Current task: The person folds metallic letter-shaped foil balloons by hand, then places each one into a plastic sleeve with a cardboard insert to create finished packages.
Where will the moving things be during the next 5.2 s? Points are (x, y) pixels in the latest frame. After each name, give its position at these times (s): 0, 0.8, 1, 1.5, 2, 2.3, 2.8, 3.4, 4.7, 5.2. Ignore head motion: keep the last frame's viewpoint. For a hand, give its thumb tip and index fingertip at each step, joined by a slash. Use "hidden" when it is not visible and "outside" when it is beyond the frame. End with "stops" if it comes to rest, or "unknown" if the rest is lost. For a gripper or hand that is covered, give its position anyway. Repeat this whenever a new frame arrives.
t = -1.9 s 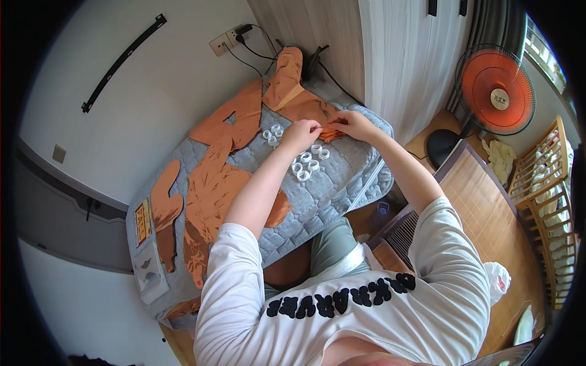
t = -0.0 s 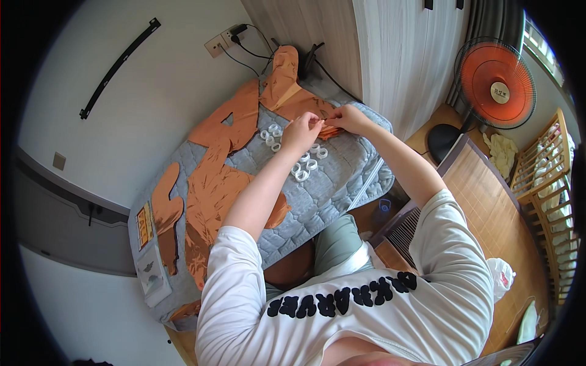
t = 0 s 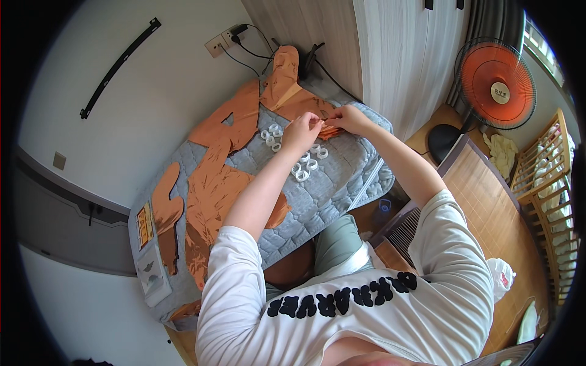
copper foil letter L balloon: (300, 103) (300, 104) (302, 103) (302, 102) (300, 102) (297, 84) (286, 25) (340, 83) (175, 140) (203, 207)
left hand: (322, 125)/(315, 120) (322, 131)/(317, 125) (323, 129)/(317, 124) (323, 128)/(318, 125) (325, 135)/(320, 127) (327, 136)/(321, 131) (330, 130)/(322, 119) (309, 158)/(308, 130) (156, 142)/(158, 138) (181, 187)/(181, 183)
right hand: (327, 124)/(331, 122) (329, 122)/(328, 120) (331, 123)/(331, 121) (330, 124)/(329, 120) (325, 100)/(323, 98) (317, 62)/(316, 60) outside outside (164, 125)/(158, 119) (216, 250)/(211, 247)

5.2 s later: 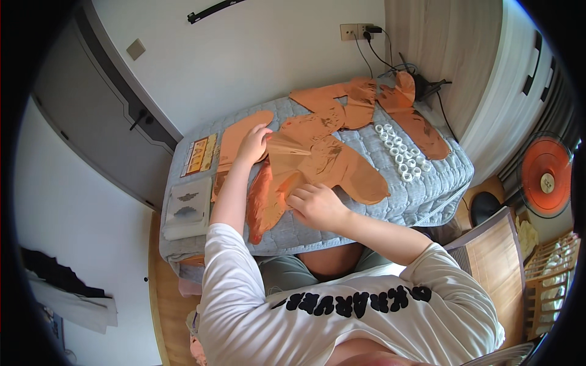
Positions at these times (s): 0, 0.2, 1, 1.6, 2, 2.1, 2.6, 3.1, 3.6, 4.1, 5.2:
copper foil letter L balloon: (291, 163) (290, 171) (307, 170) (312, 169) (312, 168) (312, 167) (313, 168) (313, 167) (314, 168) (312, 170) (318, 169)
copper foil letter A balloon: (319, 165) (319, 165) (319, 165) (319, 165) (319, 165) (319, 165) (319, 165) (305, 175) stops
left hand: (266, 136)/(268, 131) (259, 154)/(257, 151) (297, 211)/(290, 187) (302, 203)/(293, 186) (307, 205)/(293, 188) (307, 205)/(293, 188) (307, 207)/(294, 190) (304, 207)/(296, 192) (300, 207)/(296, 193) (274, 210)/(268, 202) (299, 175)/(291, 151)
right hand: (296, 209)/(294, 204) (294, 217)/(293, 210) (312, 209)/(312, 204) (321, 212)/(318, 203) (321, 208)/(316, 196) (320, 207)/(315, 195) (319, 212)/(316, 191) (344, 161)/(341, 158) (345, 161)/(341, 158) (345, 163)/(341, 161) (348, 167)/(344, 163)

